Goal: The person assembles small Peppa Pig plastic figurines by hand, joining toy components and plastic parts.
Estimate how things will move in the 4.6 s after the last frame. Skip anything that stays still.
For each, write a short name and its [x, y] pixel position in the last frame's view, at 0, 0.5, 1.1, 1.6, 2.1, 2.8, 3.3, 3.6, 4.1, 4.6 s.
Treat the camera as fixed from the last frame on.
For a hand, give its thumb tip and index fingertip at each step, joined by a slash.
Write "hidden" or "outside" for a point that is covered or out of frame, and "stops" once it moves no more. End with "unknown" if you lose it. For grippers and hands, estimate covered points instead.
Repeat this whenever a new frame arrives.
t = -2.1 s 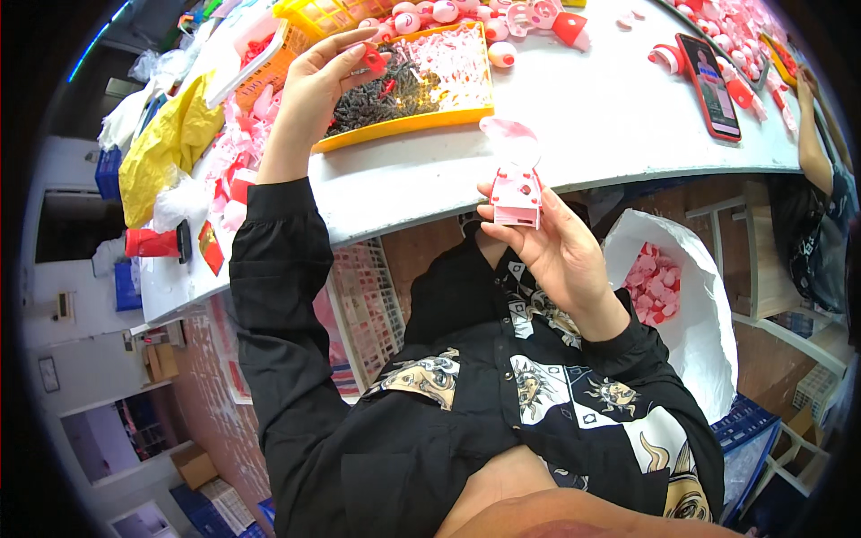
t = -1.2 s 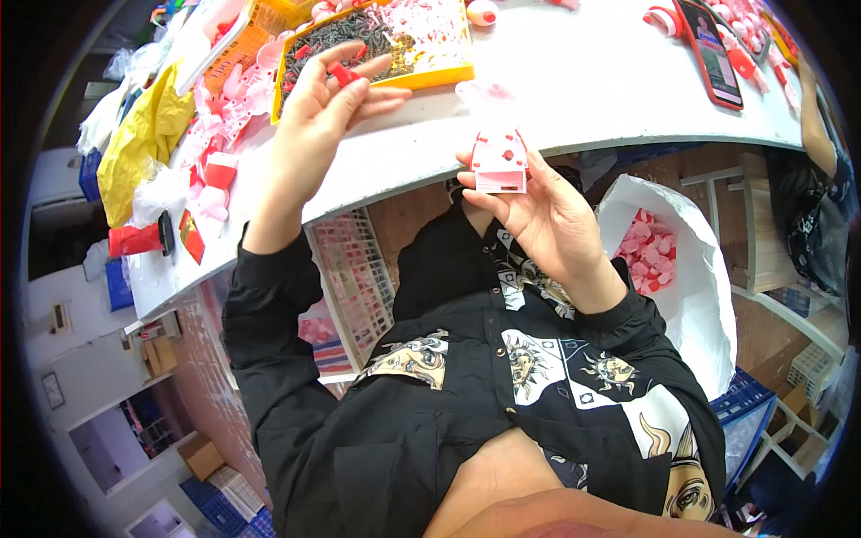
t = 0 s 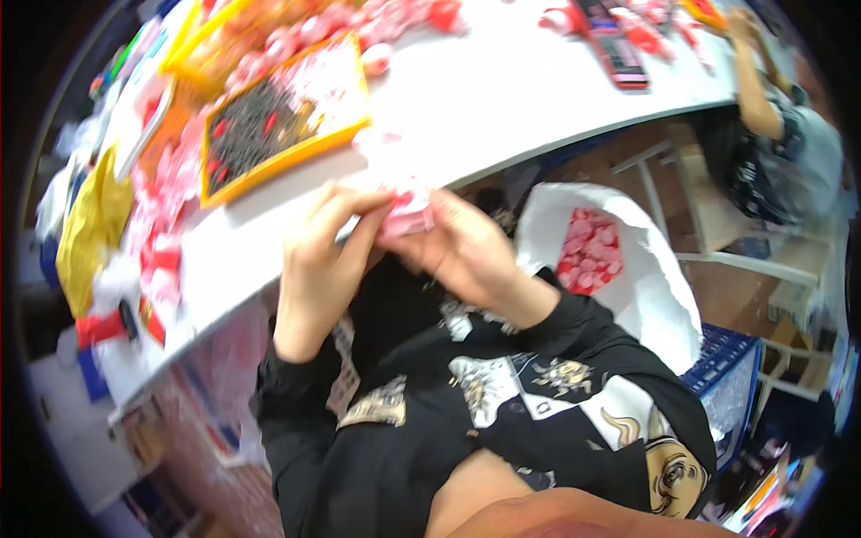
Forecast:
pink and red pig shell, back half: [401, 195] [394, 207] [403, 208] [421, 192] [415, 192] [399, 211] [425, 181] [425, 193] [402, 207] [421, 202]
small red plastic insert: [401, 200] hidden hidden [423, 198] [417, 198] [404, 217] [428, 186] [427, 200] [406, 215] [425, 210]
round pink face ball with red stem: [377, 61] [377, 61] [377, 61] [377, 61] [377, 61] [377, 61] [377, 61] [377, 61] [377, 61] [401, 42]
tiny pale pink toy arm: hidden hidden hidden hidden [330, 108] [372, 212] hidden hidden hidden [388, 207]
left hand: [379, 212]/[382, 192] [382, 231]/[391, 213] [384, 230]/[394, 216] [315, 111]/[310, 104] [323, 105]/[317, 101] [370, 210]/[363, 205] [275, 93]/[280, 90] [295, 51]/[287, 46] [296, 36]/[287, 37] [410, 48]/[411, 33]
right hand: [439, 186]/[392, 183] [430, 205]/[385, 199] [437, 196]/[389, 199] [461, 182]/[408, 183] [454, 186]/[404, 182] [447, 203]/[388, 205] [469, 174]/[409, 170] [470, 186]/[410, 181] [446, 201]/[390, 200] [467, 202]/[410, 190]

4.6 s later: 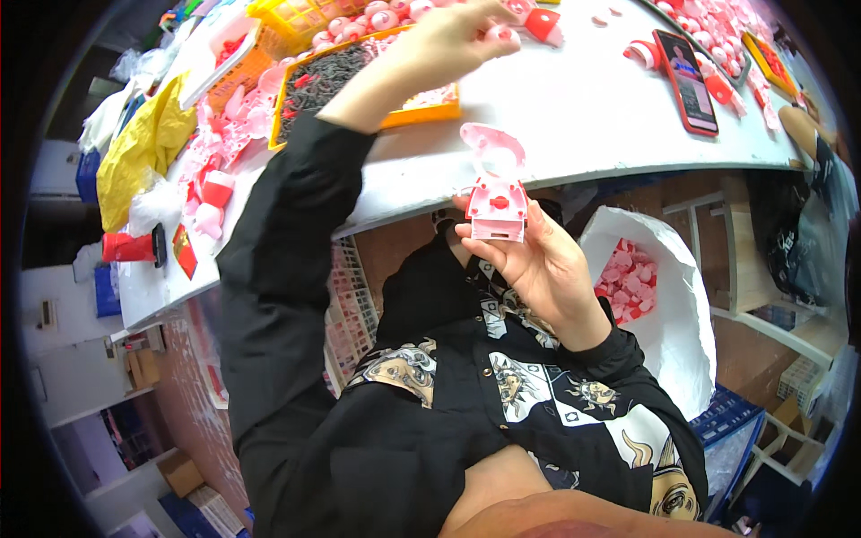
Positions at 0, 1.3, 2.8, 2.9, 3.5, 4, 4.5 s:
pink and red pig shell, back half: [496, 194] [464, 209] [464, 220] [463, 220] [464, 227] [462, 235] [467, 215]
small red plastic insert: [499, 202] [468, 214] [465, 226] [464, 225] [464, 232] [462, 240] [474, 224]
round pink face ball with red stem: [502, 39] [402, 128] [452, 178] [450, 176] [459, 183] [461, 191] [466, 176]
tiny pale pink toy arm: [464, 191] [431, 208] hidden hidden hidden hidden [431, 213]
left hand: [509, 46]/[511, 33] [386, 144]/[387, 99] [449, 202]/[445, 156] [452, 199]/[445, 152] [441, 209]/[450, 175] [442, 211]/[462, 183] [452, 220]/[457, 198]
right hand: [542, 203]/[487, 180] [505, 207]/[456, 197] [506, 215]/[452, 201] [506, 214]/[452, 199] [509, 218]/[452, 203] [508, 230]/[448, 210] [511, 210]/[456, 201]

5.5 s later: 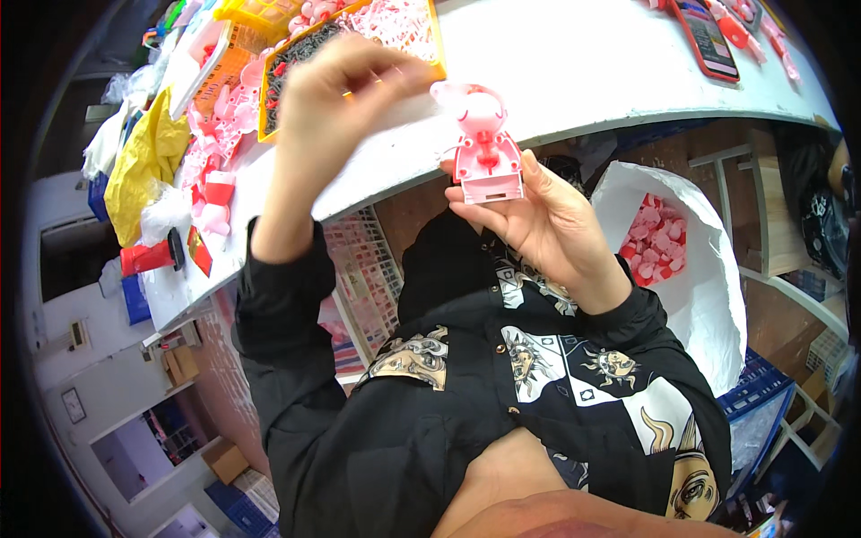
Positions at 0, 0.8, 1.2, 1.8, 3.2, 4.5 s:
pink and red pig shell, back half: [486, 155] [468, 164] [470, 176] [470, 173] [477, 151] [466, 160]
small red plastic insert: [488, 160] [471, 169] hidden hidden [479, 156] [470, 167]
round pink face ball with red stem: [480, 116] [463, 126] [461, 119] [459, 114] [471, 111] [460, 121]
tiny pale pink toy arm: hidden [396, 55] [492, 155] [503, 149] [510, 138] [504, 148]
left hand: [410, 76]/[417, 68] [384, 59]/[388, 47] [453, 154]/[470, 137] [457, 157]/[478, 140] [332, 45]/[338, 33] [344, 59]/[346, 46]
right hand: [534, 152]/[477, 147] [516, 157]/[466, 156] [514, 156]/[459, 151] [513, 157]/[461, 147] [529, 146]/[469, 139] [521, 154]/[463, 148]

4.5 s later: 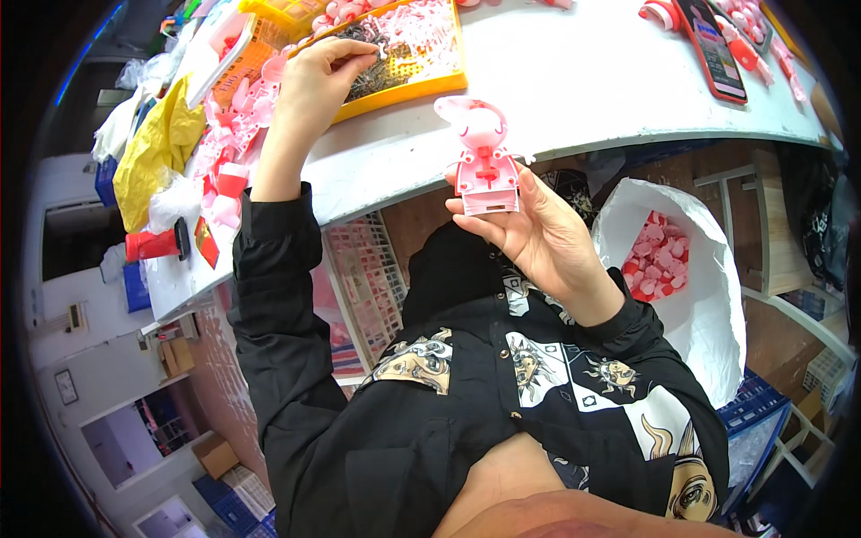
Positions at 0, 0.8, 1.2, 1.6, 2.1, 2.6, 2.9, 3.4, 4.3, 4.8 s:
pink and red pig shell, back half: [484, 167] [486, 167] [484, 168] [483, 168] [485, 169] [486, 169] [486, 170] [482, 172] [476, 196] [476, 196]
round pink face ball with red stem: [480, 129] [482, 129] [479, 130] [479, 130] [481, 131] [482, 132] [482, 132] [483, 135] [470, 154] [468, 156]
tiny pale pink toy arm: [521, 157] [523, 157] [520, 158] [519, 159] [521, 159] [522, 159] [522, 159] [521, 163] [507, 186] [508, 188]
small metal spring: hidden hidden hidden hidden hidden [396, 48] [384, 43] [457, 159] [471, 196] [472, 202]
left hand: [369, 61]/[372, 48] [357, 61]/[360, 51] [359, 65]/[360, 60] [364, 61]/[356, 59] [374, 64]/[361, 61] [389, 48]/[386, 40] [382, 46]/[377, 39] [444, 173]/[446, 147] [452, 206]/[459, 190] [454, 208]/[460, 194]

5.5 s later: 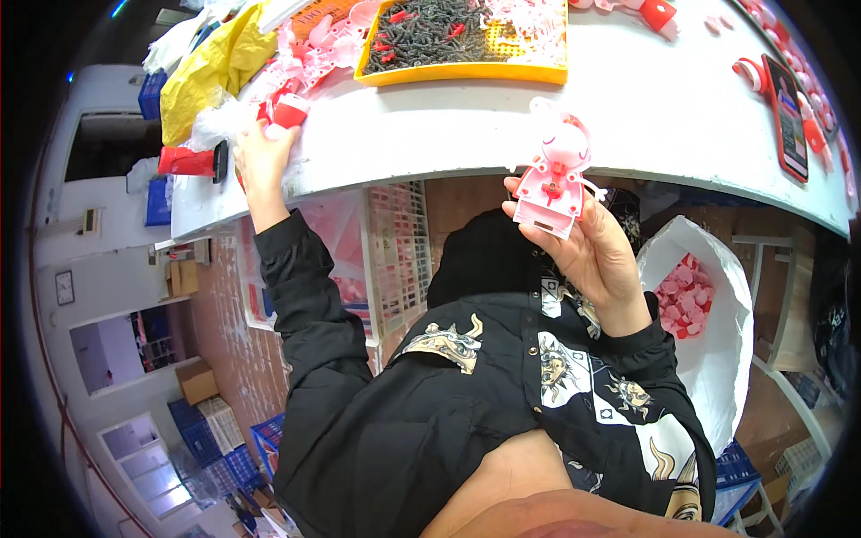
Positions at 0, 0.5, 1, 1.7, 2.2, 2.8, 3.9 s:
pink and red pig shell, back half: [553, 179] [550, 182] [547, 185] [550, 187] [533, 190] [497, 182] [488, 153]
small red plastic insert: [553, 190] [550, 192] [547, 195] [550, 195] [534, 197] hidden hidden
round pink face ball with red stem: [566, 144] [563, 146] [559, 148] [566, 150] [550, 153] [517, 146] [478, 125]
pink and red pig shell, front half: [285, 117] [277, 120] [271, 121] [357, 137] [345, 143] [339, 148] [417, 128]
tiny pale pink toy arm: [522, 167] [518, 169] [514, 170] [518, 168] [504, 170] hidden hidden
tiny pale pink toy arm: [593, 188] [591, 190] [588, 192] [592, 194] [572, 195] [530, 190] [470, 188]
left hand: [291, 126]/[264, 121] [292, 129]/[263, 123] [274, 125]/[259, 118] [329, 84]/[321, 76] [359, 139]/[330, 119] [348, 160]/[329, 136] [417, 196]/[402, 135]

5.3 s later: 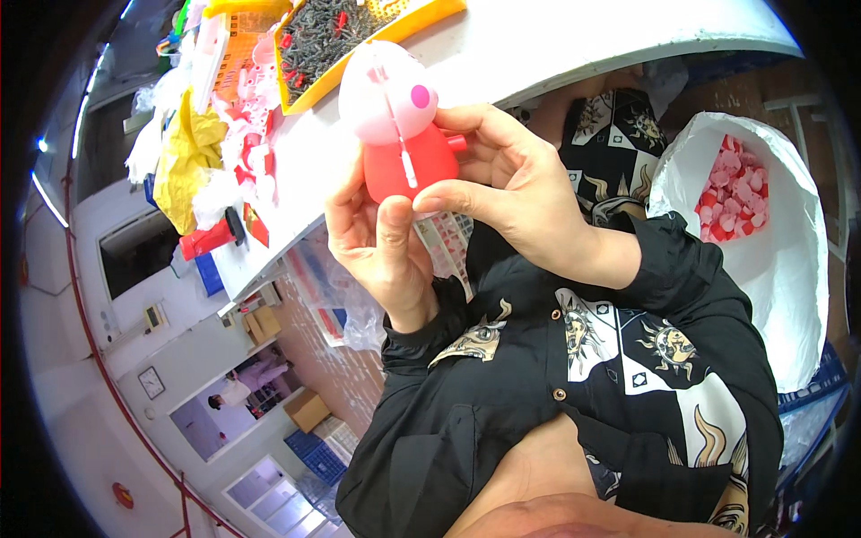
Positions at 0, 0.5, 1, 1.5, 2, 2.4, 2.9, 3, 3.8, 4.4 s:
pink and red pig shell, back half: [417, 125] [461, 151] [514, 263] [535, 299] [516, 270] [539, 243] [527, 273] [524, 276] [528, 304] [527, 300]
pink and red pig shell, front half: [377, 134] [455, 135] [514, 250] [538, 286] [520, 257] [542, 232] [530, 256] [529, 261] [533, 291] [531, 286]
tiny pale pink toy arm: hidden hidden hidden hidden [501, 251] [511, 242] [518, 261] [519, 266] [529, 295] [525, 291]
tiny pale pink toy arm: [408, 168] [471, 156] [503, 263] [534, 289] [549, 261] [561, 237] [547, 265] [543, 273] hidden hidden
left hand: [387, 207]/[354, 157] [455, 189]/[430, 135] [514, 288]/[494, 244] [532, 317]/[523, 275] [508, 283]/[506, 252] [528, 259]/[532, 232] [527, 288]/[516, 236] [507, 287]/[501, 248] [524, 317]/[514, 289] [525, 316]/[514, 289]
right hand: [424, 200]/[423, 122] [460, 180]/[466, 128] [540, 271]/[521, 203] [553, 301]/[542, 272] [522, 249]/[515, 222] [538, 188]/[521, 190] [518, 265]/[502, 229] [519, 282]/[504, 244] [543, 315]/[527, 277] [542, 314]/[528, 274]

